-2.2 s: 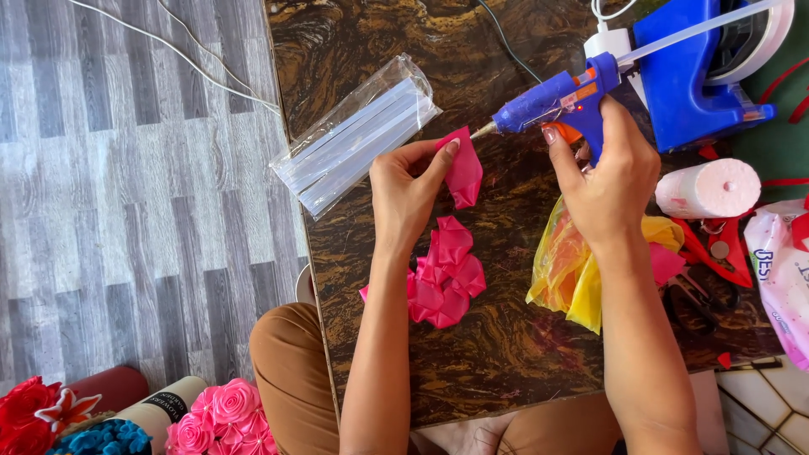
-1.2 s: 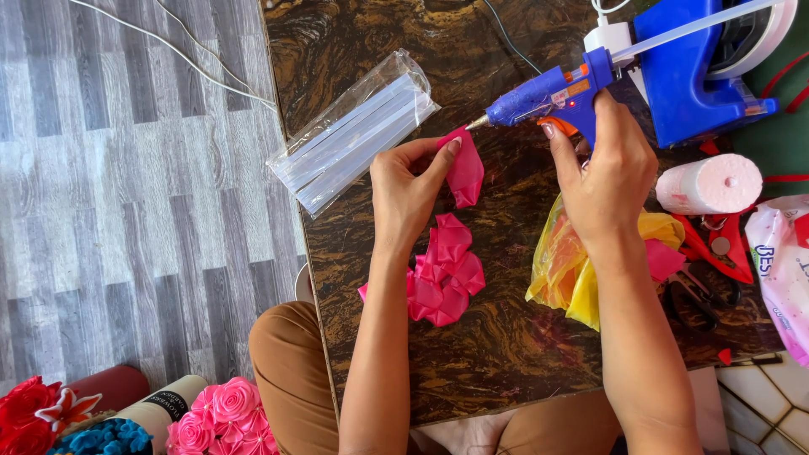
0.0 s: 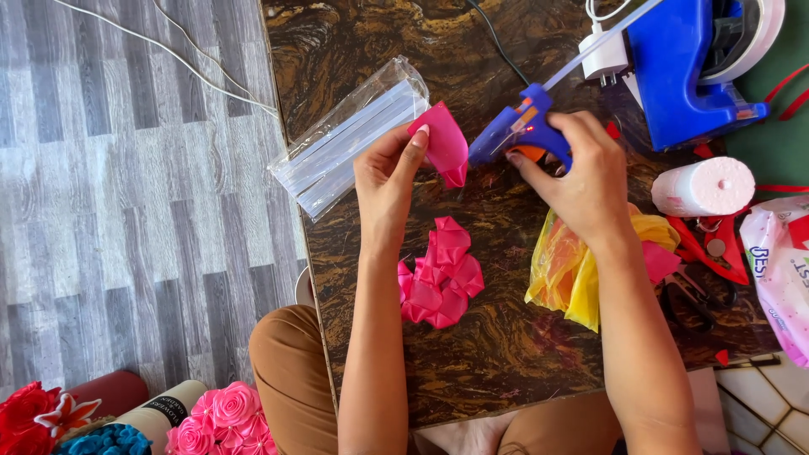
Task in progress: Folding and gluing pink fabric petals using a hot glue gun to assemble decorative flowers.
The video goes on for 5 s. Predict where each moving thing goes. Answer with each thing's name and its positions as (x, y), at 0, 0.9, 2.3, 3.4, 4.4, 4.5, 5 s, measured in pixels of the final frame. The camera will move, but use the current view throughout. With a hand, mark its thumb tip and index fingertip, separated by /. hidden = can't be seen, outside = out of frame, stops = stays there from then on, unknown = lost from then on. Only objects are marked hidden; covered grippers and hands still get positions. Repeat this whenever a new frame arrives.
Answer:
blue hot glue gun: (522, 126) (507, 129) (507, 129) (507, 129) (507, 129) (507, 129) (507, 137)
pink fabric petal: (444, 144) (485, 171) (464, 184) (454, 187) (492, 193) (498, 191) (456, 133)
left hand: (424, 130)/(436, 126) (474, 152)/(480, 147) (455, 143)/(465, 155) (451, 149)/(462, 162) (493, 181)/(494, 176) (494, 182)/(500, 175) (446, 139)/(447, 128)
right hand: (515, 159)/(545, 122) (489, 158)/(494, 140) (483, 173)/(461, 168) (473, 194)/(454, 185) (493, 168)/(494, 161) (498, 164)/(500, 158) (505, 173)/(536, 124)

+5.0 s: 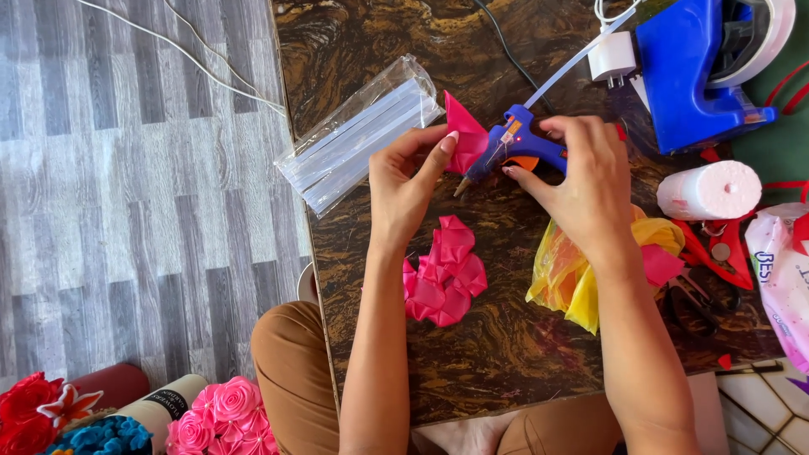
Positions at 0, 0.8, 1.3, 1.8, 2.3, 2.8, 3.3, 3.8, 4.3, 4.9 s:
blue hot glue gun: (516, 140) (560, 103) (562, 103) (563, 105) (564, 107) (562, 106) (542, 126) (521, 132) stops
pink fabric petal: (464, 135) (470, 146) (478, 155) (479, 156) (478, 156) (475, 157) (447, 135) (486, 161) (503, 174) (498, 186)
left hand: (455, 141)/(456, 130) (459, 149)/(464, 139) (467, 156)/(472, 146) (467, 157)/(473, 146) (468, 156)/(471, 145) (464, 156)/(469, 146) (435, 141)/(435, 126) (475, 165)/(477, 147) (487, 175)/(493, 156) (483, 174)/(492, 167)
right hand: (512, 176)/(545, 128) (552, 132)/(585, 104) (553, 131)/(590, 101) (554, 132)/(591, 99) (553, 129)/(592, 97) (551, 127)/(592, 103) (533, 157)/(569, 119) (531, 149)/(543, 119) (509, 162)/(515, 146) (497, 174)/(498, 156)

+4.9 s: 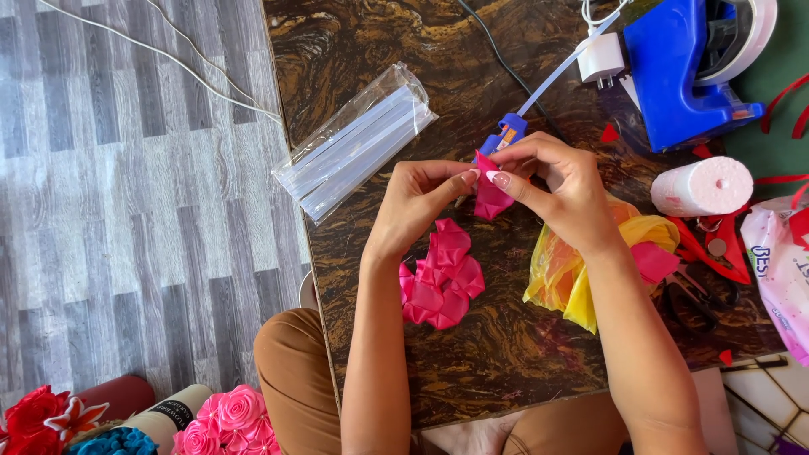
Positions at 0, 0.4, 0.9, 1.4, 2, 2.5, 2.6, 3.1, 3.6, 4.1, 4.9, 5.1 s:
pink fabric petal: (490, 188) (494, 202) (496, 208) (495, 205) (499, 201) (492, 201) (493, 200) (491, 198) (491, 201) (481, 202) (478, 205) (475, 227)
left hand: (476, 176)/(485, 170) (476, 180)/(486, 174) (477, 185)/(486, 177) (475, 181)/(487, 172) (484, 196)/(486, 171) (482, 189)/(485, 171) (483, 188)/(486, 170) (483, 183)/(488, 175) (486, 184)/(489, 174) (481, 188)/(481, 177) (471, 195)/(473, 182) (407, 136)/(419, 138)
right hand: (489, 176)/(490, 158) (492, 180)/(490, 166) (495, 184)/(492, 178) (499, 181)/(490, 181) (515, 168)/(491, 177) (488, 173)/(492, 163) (489, 171)/(494, 162) (489, 165)/(492, 162) (485, 170)/(492, 167) (484, 173)/(489, 169) (484, 173)/(488, 174) (476, 200)/(478, 195)

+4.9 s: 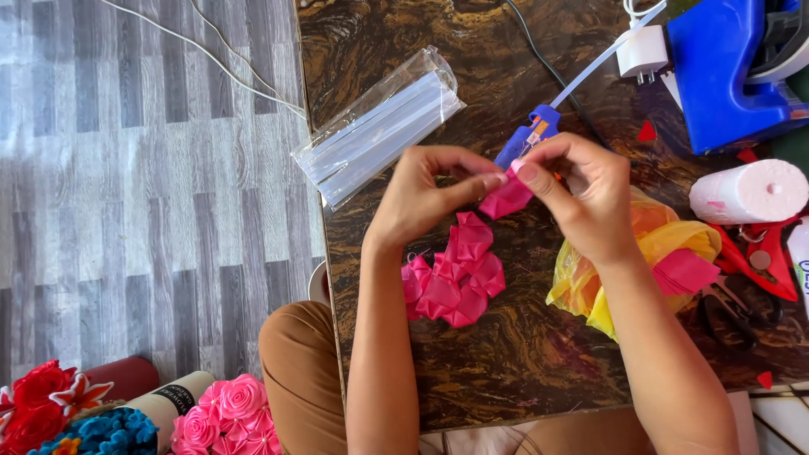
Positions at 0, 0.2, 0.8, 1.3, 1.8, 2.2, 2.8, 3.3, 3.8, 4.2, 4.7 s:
blue hot glue gun: (535, 131) (535, 131) (535, 131) (535, 131) (535, 131) (535, 131) (535, 131) (535, 131) (544, 148) (610, 112) (615, 99)
pink fabric petal: (507, 196) (501, 220) hidden hidden hidden hidden hidden hidden hidden hidden hidden
pink fabric strip: (684, 272) (684, 272) (684, 272) (684, 272) (661, 276) (675, 279) (734, 217) (504, 139) (470, 125) (448, 119) (471, 130)
left hand: (500, 185)/(503, 170) (436, 117)/(448, 122) (444, 114)/(459, 124) (448, 118)/(458, 143) (453, 121)/(462, 145) (453, 123)/(463, 146) (498, 148)/(509, 141) (514, 157)/(515, 165) (488, 135)/(487, 130) (464, 124)/(470, 143) (477, 135)/(453, 175)
right hand: (515, 163)/(519, 165) (505, 191)/(507, 186) (506, 203)/(503, 194) (685, 306)/(686, 282) (685, 268)/(690, 263) (695, 273)/(717, 255) (793, 226)/(786, 216) (554, 144)/(552, 120) (543, 176)/(569, 142) (597, 135)/(636, 136) (596, 122)/(637, 99)

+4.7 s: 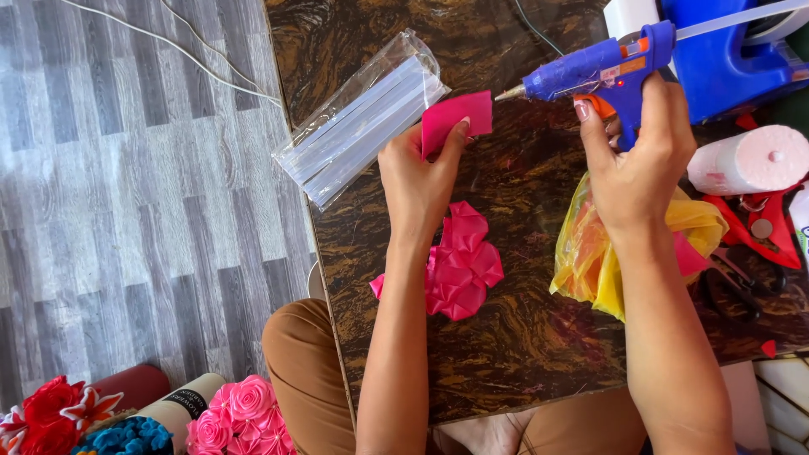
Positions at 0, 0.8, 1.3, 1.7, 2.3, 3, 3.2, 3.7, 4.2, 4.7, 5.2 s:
blue hot glue gun: (607, 73) (596, 76) (593, 76) (536, 120) stops
pink fabric strip: (455, 120) (459, 122) (478, 125) (464, 120) (496, 140) (487, 148) (484, 147) (476, 145) (483, 143) stops
left hand: (463, 122)/(441, 165) (465, 124)/(439, 165) (479, 127)/(479, 142) (478, 122)/(484, 136) (522, 142)/(521, 160) (543, 145)/(517, 171) (541, 143)/(519, 170) (537, 137)/(523, 170) (507, 139)/(522, 141) (513, 145)/(522, 162) (510, 143)/(519, 159)
right hand: (588, 99)/(630, 71) (575, 100)/(622, 74) (570, 105)/(624, 71) (530, 147)/(556, 108) (527, 141)/(542, 129) (534, 139)/(535, 134) (531, 139)/(530, 128) (532, 141)/(519, 129) (570, 135)/(563, 138) (549, 139)/(551, 143) (551, 133)/(554, 142)

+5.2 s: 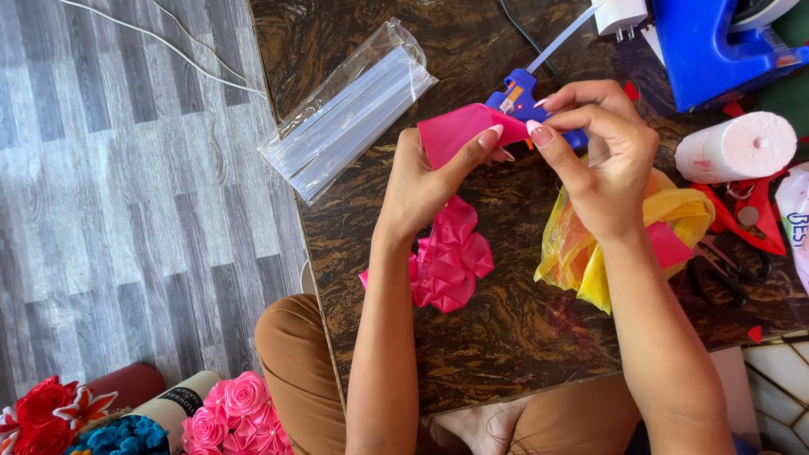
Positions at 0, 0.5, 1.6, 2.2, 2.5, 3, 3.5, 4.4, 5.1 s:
blue hot glue gun: (521, 105) (521, 105) (552, 88) (577, 64) (577, 65) (577, 64) (578, 64) (549, 87) (513, 102)
pink fabric strip: (468, 130) (464, 131) (404, 104) (433, 113) (433, 115) (434, 115) (433, 115) (386, 102) (466, 129)
left hand: (494, 133)/(504, 148) (499, 136)/(502, 149) (424, 98)/(443, 103) (456, 111)/(473, 128) (458, 111)/(475, 131) (459, 111)/(476, 131) (457, 113)/(474, 131) (406, 99)/(422, 108) (478, 144)/(489, 152)
right hand: (536, 122)/(540, 131) (534, 126)/(538, 131) (547, 117)/(589, 84) (565, 93)/(615, 54) (566, 96)/(616, 56) (567, 97)/(621, 57) (568, 96)/(624, 58) (544, 115)/(588, 75) (508, 153)/(515, 117)

